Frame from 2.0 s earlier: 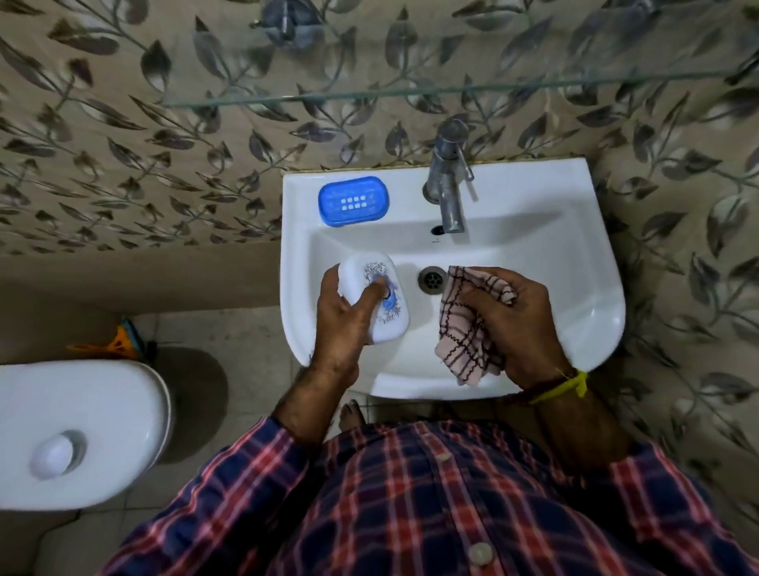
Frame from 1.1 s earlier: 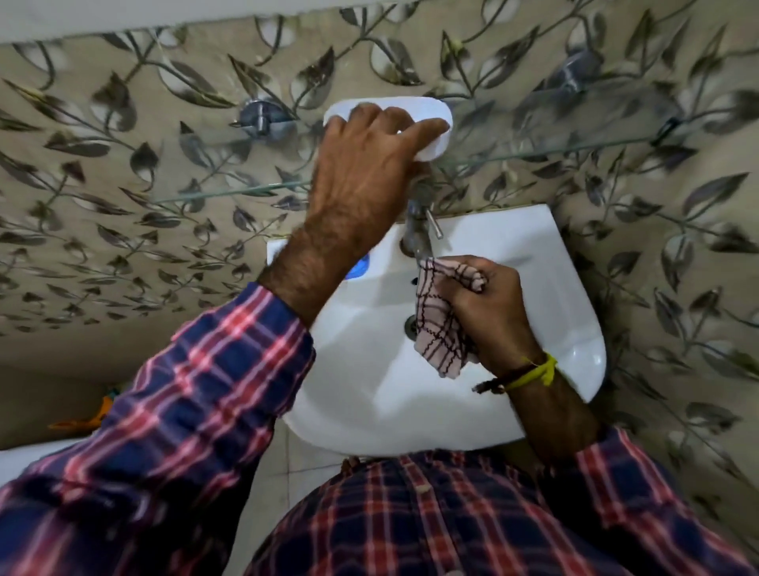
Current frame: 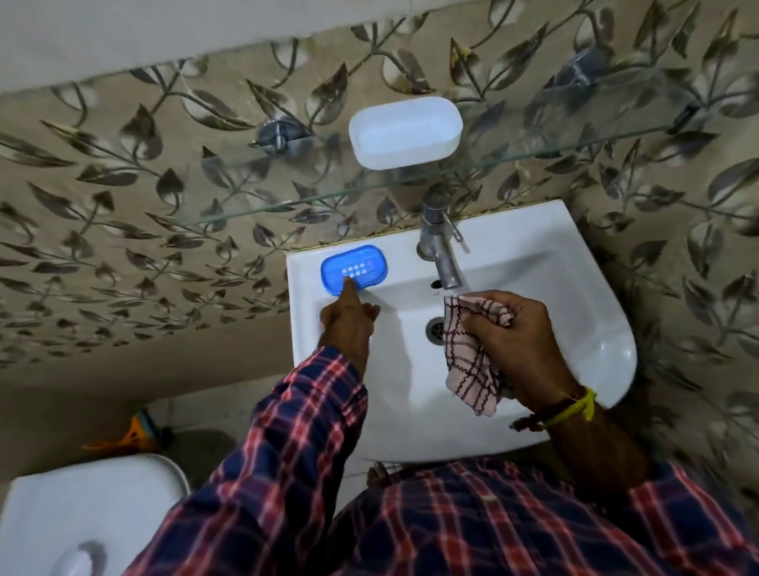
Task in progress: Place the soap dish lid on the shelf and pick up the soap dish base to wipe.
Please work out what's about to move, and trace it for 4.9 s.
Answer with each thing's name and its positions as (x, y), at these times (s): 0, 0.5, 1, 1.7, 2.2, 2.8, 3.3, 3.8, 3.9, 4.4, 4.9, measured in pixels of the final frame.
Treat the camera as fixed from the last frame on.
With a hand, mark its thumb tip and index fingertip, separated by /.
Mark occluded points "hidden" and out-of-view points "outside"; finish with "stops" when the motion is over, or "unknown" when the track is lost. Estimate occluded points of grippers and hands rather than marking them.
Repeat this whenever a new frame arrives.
blue soap dish base: (353, 270) (376, 300) (424, 337) (429, 357) (427, 354) (426, 345) (424, 335) (420, 324) (420, 322) (412, 322) (420, 326)
pink checkered cloth: (473, 350) (469, 343) (483, 352) (465, 374) (460, 363) (456, 368) (458, 372) (454, 367) (453, 366) (453, 357) (449, 329)
left hand: (352, 275)/(355, 303) (361, 294)/(358, 306) (396, 306)/(444, 308) (406, 324)/(439, 305) (401, 323)/(434, 309) (397, 312)/(433, 292) (393, 299)/(429, 281) (384, 290)/(422, 272) (385, 288)/(421, 270) (376, 288)/(412, 268) (391, 292)/(426, 272)
right hand: (468, 316)/(459, 299) (450, 306)/(452, 293) (454, 315)/(459, 302) (433, 326)/(427, 311) (429, 330)/(418, 318) (425, 352)/(417, 343) (431, 374)/(421, 364) (429, 368)/(423, 356) (434, 364)/(428, 352) (426, 351)/(426, 341) (435, 317)/(429, 311)

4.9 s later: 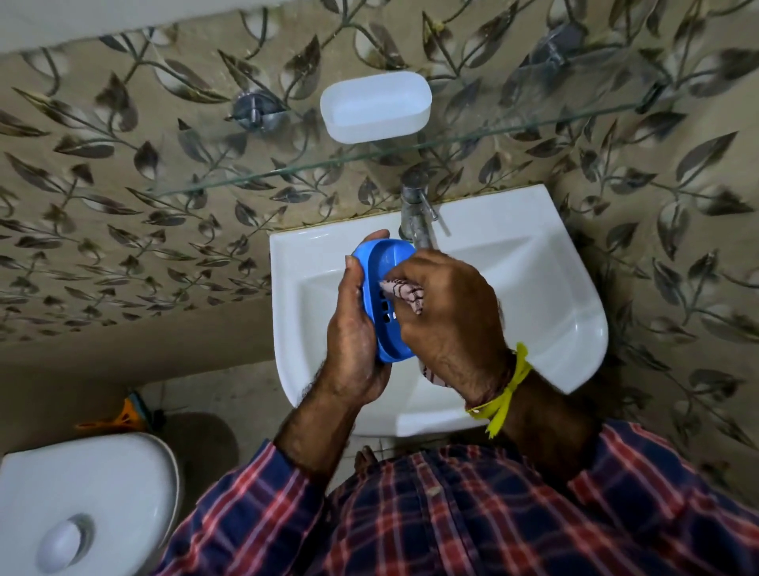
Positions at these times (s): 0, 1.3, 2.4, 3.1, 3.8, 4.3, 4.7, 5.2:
blue soap dish base: (388, 299) (388, 305) (390, 303) (400, 304) (403, 302) (394, 304) (403, 298) (393, 307)
pink checkered cloth: (412, 299) (421, 296) (452, 356) (441, 327) (447, 348) (445, 368) (452, 356) (441, 375)
left hand: (357, 263)/(394, 245) (363, 266)/(393, 245) (364, 261)/(398, 245) (394, 269)/(412, 247) (395, 261)/(416, 239) (392, 257)/(406, 243) (403, 273)/(412, 264) (388, 283)/(392, 276)
right hand: (398, 287)/(393, 281) (407, 278)/(403, 275) (406, 335)/(406, 322) (414, 281)/(396, 272) (410, 312)/(403, 306) (399, 333)/(397, 329) (408, 311)/(410, 318) (396, 344)/(396, 332)

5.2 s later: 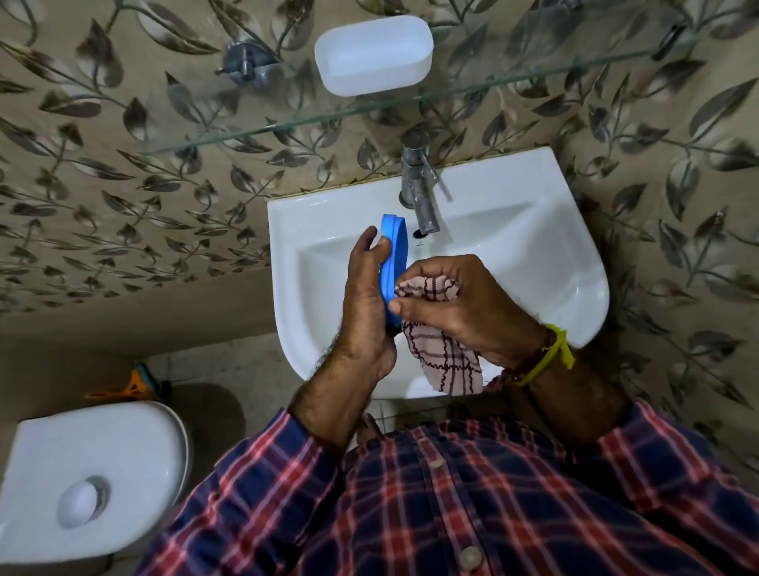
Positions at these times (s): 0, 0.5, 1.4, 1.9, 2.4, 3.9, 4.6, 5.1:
blue soap dish base: (393, 268) (399, 269) (400, 255) (400, 274) (395, 277) (392, 289) (396, 297) (384, 282)
pink checkered cloth: (440, 334) (445, 328) (444, 312) (444, 304) (439, 322) (440, 280) (400, 248) (413, 285)
left hand: (387, 243)/(392, 239) (388, 235)/(426, 261) (376, 215)/(407, 218) (355, 219)/(415, 233) (347, 194)/(411, 230) (377, 216)/(403, 246) (357, 231)/(385, 249) (347, 227)/(358, 257)
right hand: (395, 303)/(395, 292) (397, 304)/(402, 290) (409, 260)/(402, 271) (408, 263)/(401, 258) (396, 291)/(393, 285) (421, 242)/(421, 224) (390, 242)/(372, 222) (406, 276)/(386, 259)

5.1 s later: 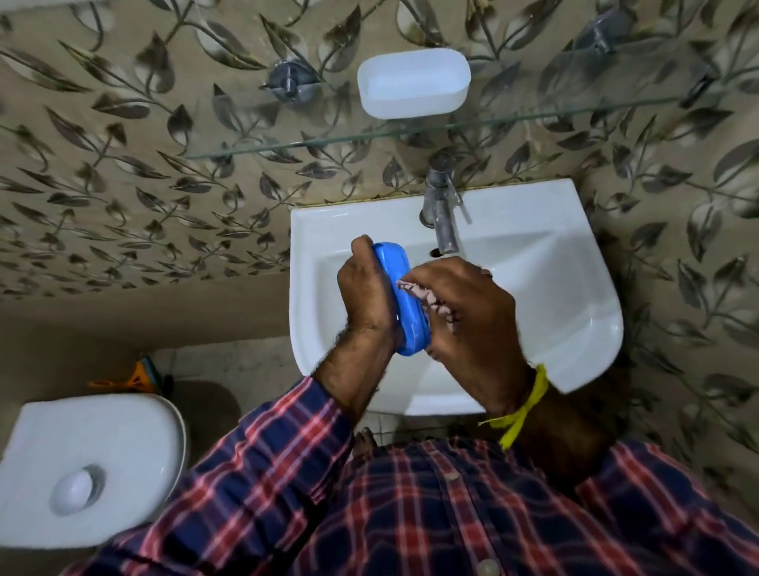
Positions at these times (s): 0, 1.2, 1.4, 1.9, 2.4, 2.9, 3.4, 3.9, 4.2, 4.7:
blue soap dish base: (403, 298) (376, 261) (374, 262) (382, 244) (381, 258) (370, 249) (415, 268) (384, 266) stops
pink checkered cloth: (434, 304) (422, 303) (422, 301) (434, 289) (420, 288) (426, 289) (449, 267) (420, 280) (412, 271) (414, 271)
left hand: (372, 242)/(380, 272) (337, 218)/(363, 240) (331, 223)/(361, 243) (336, 207)/(359, 230) (337, 227)/(371, 241) (333, 229)/(378, 226) (387, 205)/(411, 228) (314, 191)/(366, 213) stops
right hand: (428, 295)/(410, 277) (434, 289)/(404, 280) (435, 287)/(401, 269) (448, 273)/(421, 251) (444, 271)/(407, 255) (412, 280)/(412, 254) (436, 256)/(433, 232) (423, 259)/(400, 238) (410, 246)/(389, 228) (404, 249)/(388, 235)

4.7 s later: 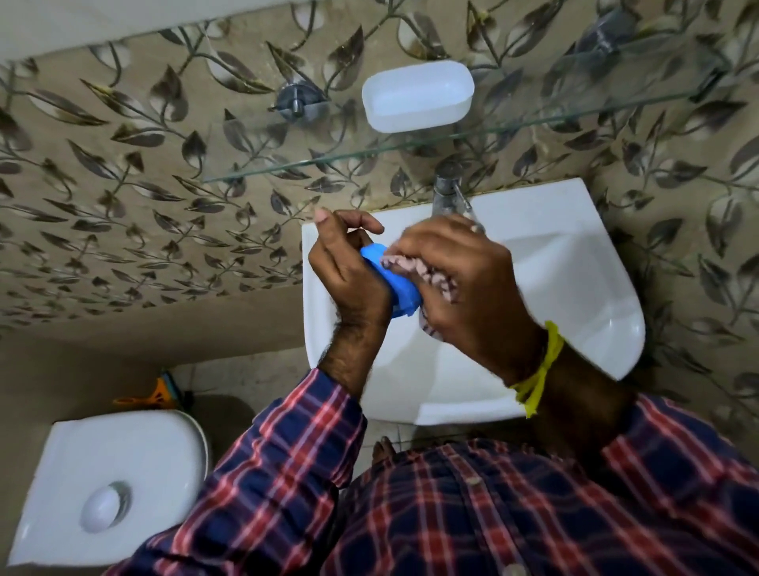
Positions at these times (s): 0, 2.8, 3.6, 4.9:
blue soap dish base: (391, 280) (383, 266) (386, 244) (421, 297)
pink checkered cloth: (427, 281) (435, 309) (449, 306) (460, 301)
left hand: (322, 211)/(377, 230) (314, 242)/(382, 246) (356, 205)/(410, 227) (384, 237)/(449, 260)
right hand: (416, 261)/(399, 247) (426, 285)/(420, 265) (452, 273)/(438, 268) (437, 272)/(438, 248)

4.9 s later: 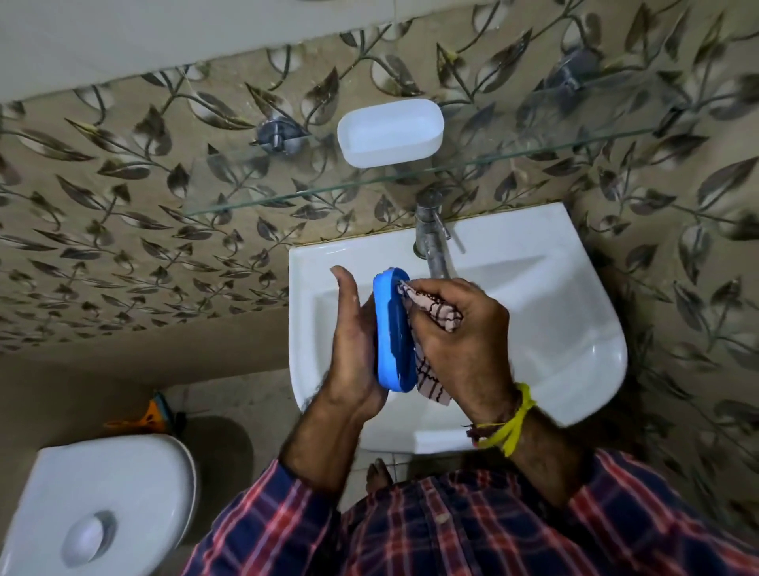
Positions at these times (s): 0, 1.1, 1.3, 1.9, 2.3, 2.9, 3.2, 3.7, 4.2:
blue soap dish base: (395, 329) (397, 336) (394, 338) (394, 326) (383, 307) (384, 299) (384, 300) (382, 309) (387, 321)
pink checkered cloth: (433, 333) (412, 326) (410, 349) (412, 359) (402, 367) (424, 344) (422, 333) (421, 323) (406, 326)
left hand: (356, 271)/(423, 291) (367, 285)/(406, 278) (353, 283)/(400, 272) (354, 277)/(398, 271) (338, 259)/(400, 261) (336, 249)/(395, 266) (333, 248)/(406, 274) (347, 257)/(408, 275) (351, 267)/(400, 275)
right hand: (410, 303)/(411, 280) (395, 305)/(383, 296) (390, 337)/(381, 327) (399, 356)/(385, 342) (394, 359)/(379, 351) (412, 340)/(410, 333) (417, 327)/(408, 319) (412, 316)/(407, 307) (403, 321)/(396, 312)

